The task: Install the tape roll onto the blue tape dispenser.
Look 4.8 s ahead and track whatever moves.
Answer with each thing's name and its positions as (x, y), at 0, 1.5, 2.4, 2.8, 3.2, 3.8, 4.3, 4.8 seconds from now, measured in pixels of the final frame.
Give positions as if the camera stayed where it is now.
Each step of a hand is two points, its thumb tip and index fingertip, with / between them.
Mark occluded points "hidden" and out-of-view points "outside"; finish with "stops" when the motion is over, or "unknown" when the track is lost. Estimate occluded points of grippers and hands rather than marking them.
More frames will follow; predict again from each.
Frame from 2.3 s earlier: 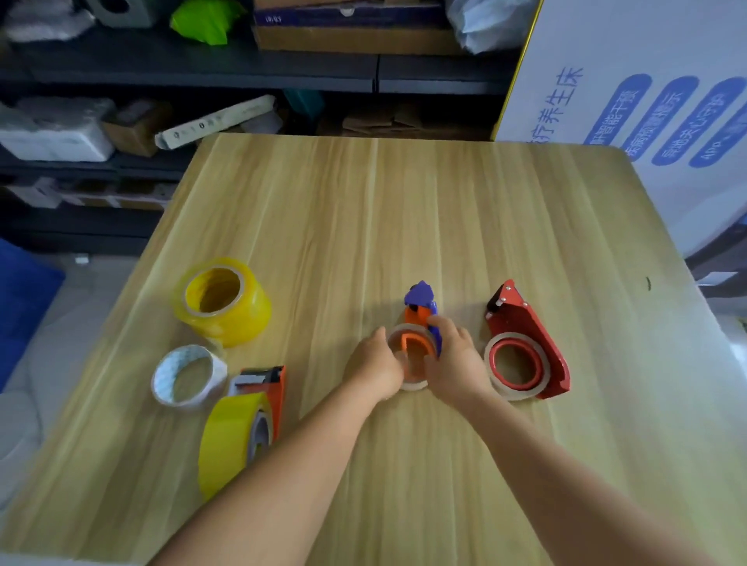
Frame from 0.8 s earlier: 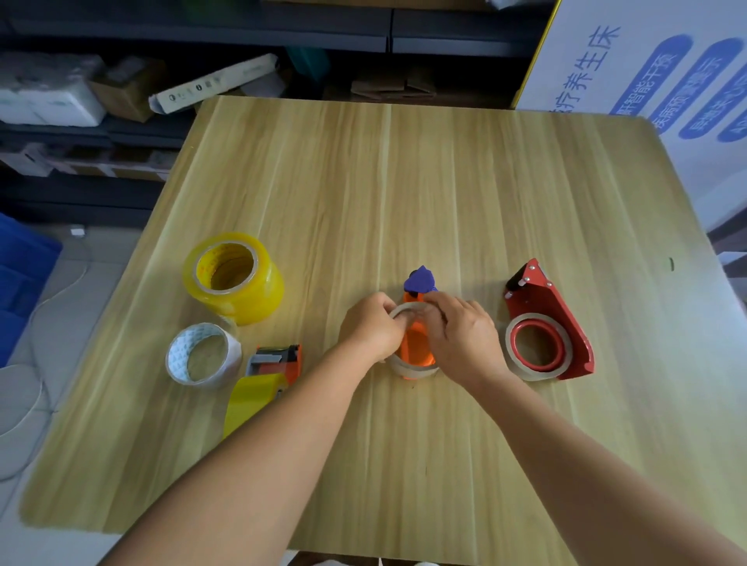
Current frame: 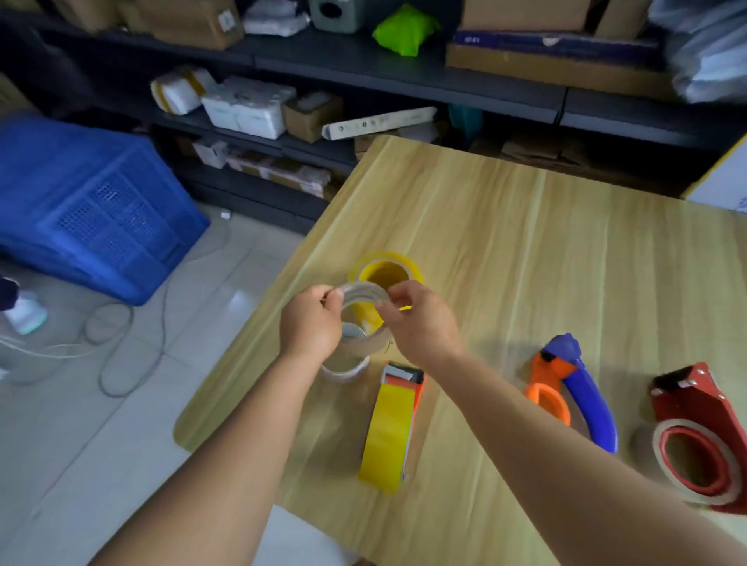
thin clear tape roll with pale core: (362, 317) (317, 325) stops
yellow tape roll: (386, 278) (389, 280) (510, 309) (553, 368) (557, 405) (546, 409) (542, 408) (545, 396)
left hand: (335, 287)/(340, 305) (371, 274)/(353, 284) (496, 291)/(477, 281) (538, 360)/(523, 332) (542, 387)/(539, 366) (531, 379)/(523, 363) (531, 376)/(514, 364) (534, 394)/(514, 353)
right hand: (378, 295)/(386, 292) (401, 287)/(427, 265) (537, 314)/(543, 311) (602, 365)/(585, 367) (605, 404)/(601, 395) (586, 413)/(604, 392) (564, 402)/(577, 385) (577, 402)/(577, 402)

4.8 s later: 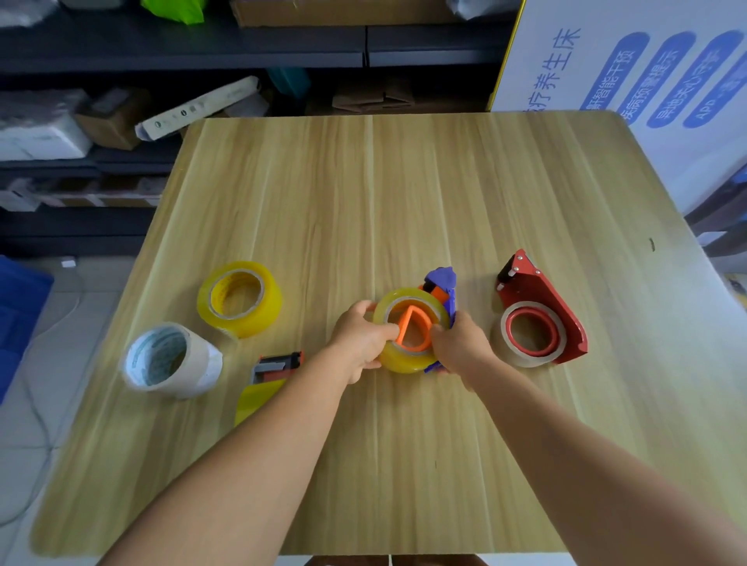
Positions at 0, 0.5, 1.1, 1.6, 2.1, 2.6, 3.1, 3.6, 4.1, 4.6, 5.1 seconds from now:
blue and orange tape dispenser: (432, 309) (407, 292) (400, 316) (396, 301) (425, 273) (425, 273) (425, 273) (426, 307) (409, 315) (418, 317) (416, 309)
yellow tape roll: (410, 330) (393, 317) (389, 346) (393, 310) (433, 313) (423, 294) (424, 299) (389, 287) (375, 293) (401, 322) (397, 316)
left hand: (398, 333)/(376, 302) (384, 325)/(387, 320) (370, 349)/(375, 345) (385, 326)/(392, 320) (447, 345)/(422, 297) (419, 275)/(424, 273) (383, 283)/(392, 287) (348, 276)/(356, 279) (331, 286)/(342, 287) (359, 312)/(376, 313) (352, 293)/(368, 299)
right hand: (436, 324)/(440, 323) (411, 302)/(433, 298) (441, 317)/(420, 320) (411, 297)/(425, 300) (445, 275)/(445, 300) (444, 292)/(444, 277) (483, 282)/(466, 277) (420, 315)/(427, 331) (420, 326)/(422, 316) (449, 341)/(435, 335) (458, 325)/(448, 327)

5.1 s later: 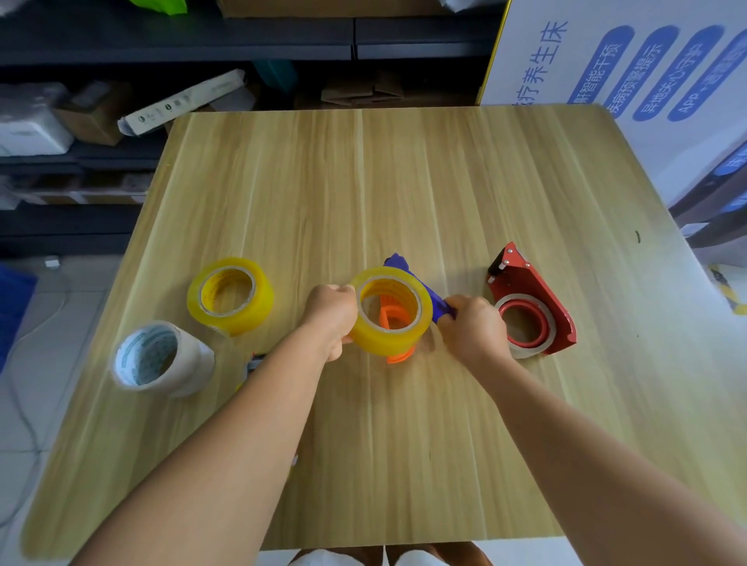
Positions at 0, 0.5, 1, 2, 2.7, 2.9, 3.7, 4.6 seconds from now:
blue and orange tape dispenser: (409, 303) (401, 305) (397, 306) (428, 285) (416, 280) (404, 270) (389, 280) (370, 289)
yellow tape roll: (390, 310) (389, 331) (396, 338) (411, 318) (392, 317) (386, 314) (405, 314) (399, 320)
left hand: (344, 288)/(360, 294) (354, 308)/(359, 306) (363, 320)/(369, 318) (397, 269)/(400, 280) (379, 248)/(380, 257) (365, 244)/(368, 254) (390, 249)/(391, 257) (354, 224)/(353, 233)
right hand: (450, 318)/(441, 320) (433, 328)/(435, 319) (395, 322)/(414, 300) (411, 321)/(413, 305) (393, 316)/(385, 291) (388, 287)/(414, 258) (393, 302)/(400, 301) (382, 294)/(391, 308)

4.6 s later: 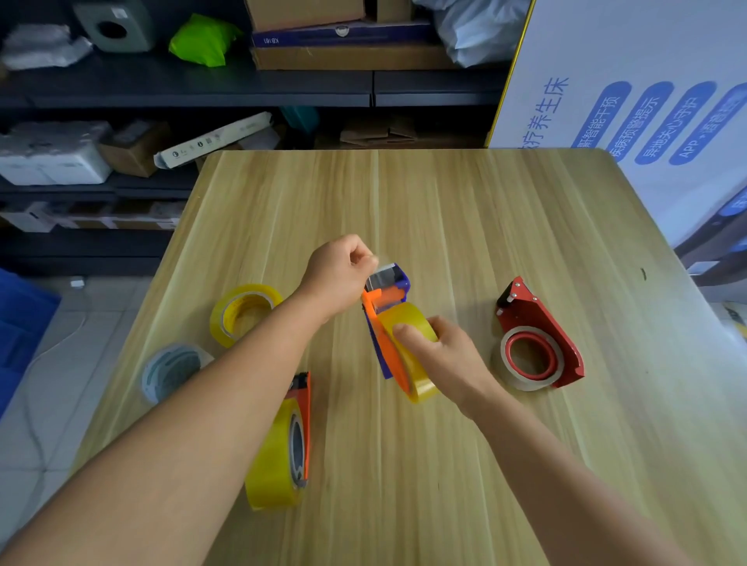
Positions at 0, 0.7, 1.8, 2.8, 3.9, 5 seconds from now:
blue and orange tape dispenser: (384, 317) (378, 293) (383, 315) (394, 315) (374, 403) (354, 402)
yellow tape roll: (411, 348) (398, 337) (407, 359) (421, 363) (389, 433) (361, 427)
left hand: (370, 257)/(369, 265) (355, 177)/(358, 192) (337, 126)/(340, 143) (386, 321)/(393, 328) (366, 440)/(393, 444) (358, 447)/(329, 422)
right hand: (395, 323)/(403, 336) (376, 354)/(375, 341) (381, 379)/(389, 367) (405, 378)/(392, 368) (357, 412)/(368, 422) (338, 401)/(360, 438)

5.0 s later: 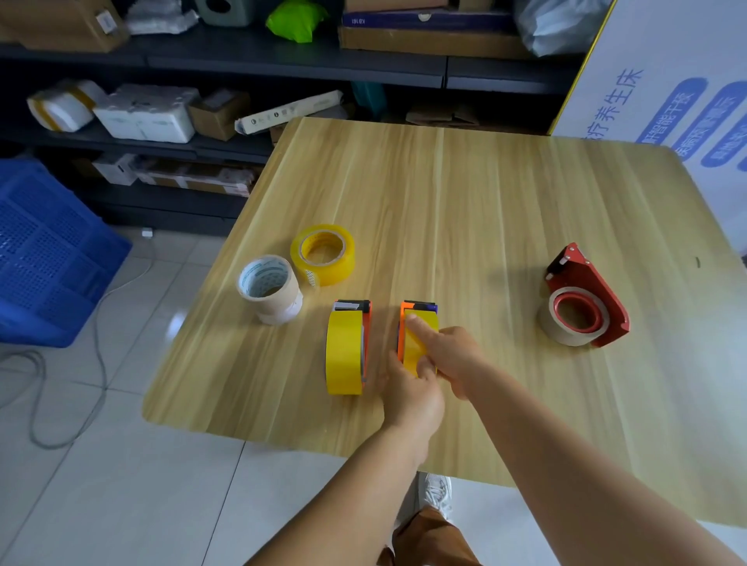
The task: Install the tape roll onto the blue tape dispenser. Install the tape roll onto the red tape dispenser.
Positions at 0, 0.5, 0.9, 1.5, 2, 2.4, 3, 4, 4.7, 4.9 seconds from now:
red tape dispenser: (586, 294) (586, 294) (586, 294) (586, 294) (586, 294) (586, 294) (566, 279) (578, 296) (597, 296) (597, 296)
thin clear tape roll with red core: (574, 316) (574, 316) (574, 316) (574, 316) (574, 316) (574, 316) (564, 312) (577, 287) (394, 243) (366, 251)
yellow tape roll: (323, 254) (323, 254) (323, 254) (323, 246) (374, 240) (476, 266) (508, 284) stops
left hand: (420, 349)/(393, 332) (411, 314)/(396, 289) (360, 254)/(345, 238) (333, 266)/(331, 262) (379, 255)/(381, 259) (480, 283)/(476, 290) (554, 326)/(552, 287) (597, 316)/(566, 250) (411, 264)/(370, 211) (382, 269)/(343, 222)
right hand: (406, 312)/(419, 348) (419, 287)/(433, 279) (381, 250)/(396, 232) (361, 260)/(339, 237) (411, 263)/(391, 238) (506, 309)/(492, 271) (577, 307)/(583, 269) (615, 280)/(596, 261) (427, 256)/(407, 232) (393, 260)/(375, 243)

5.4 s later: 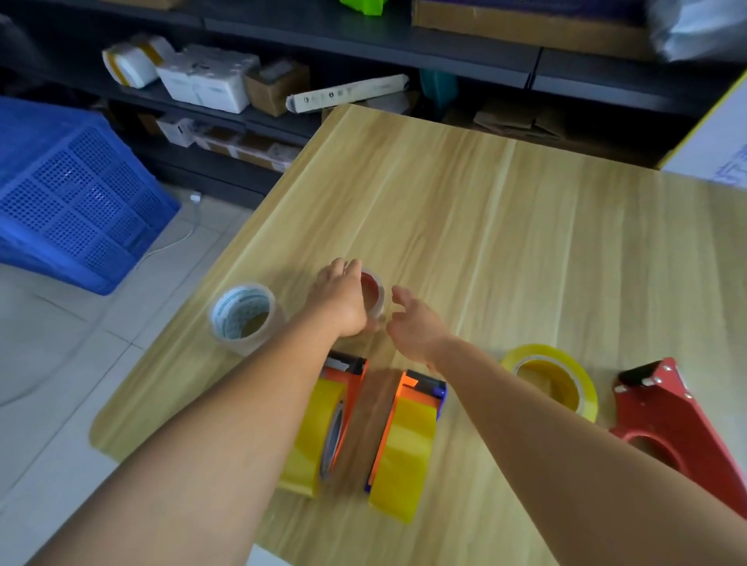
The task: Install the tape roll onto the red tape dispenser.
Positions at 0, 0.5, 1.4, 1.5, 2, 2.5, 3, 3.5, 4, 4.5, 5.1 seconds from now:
red tape dispenser: (677, 432) (677, 432) (677, 432) (677, 432) (677, 432) (677, 432) (666, 419) (667, 434) (722, 474) (721, 487) outside
yellow tape roll: (549, 387) (549, 387) (572, 418) (584, 413) (693, 465) (663, 460) (645, 458) (645, 479) (689, 498) (720, 527) outside
left hand: (374, 320)/(356, 257) (495, 369)/(499, 299) (513, 435)/(529, 390) (527, 422)/(518, 364) (646, 461)/(598, 399) (619, 451)/(580, 396) (613, 444)/(583, 419) (616, 449)/(588, 419) (654, 474)/(613, 454) (701, 497)/(713, 466) (685, 427)/(678, 448)
right hand: (393, 321)/(393, 283) (516, 375)/(520, 326) (553, 447)/(547, 420) (562, 442)/(562, 416) (641, 489)/(651, 469) (620, 480)/(624, 456) (643, 457)/(696, 411) (643, 463)/(685, 426) (636, 505)/(646, 456) (682, 503)/(705, 453) (710, 537)/(690, 512)

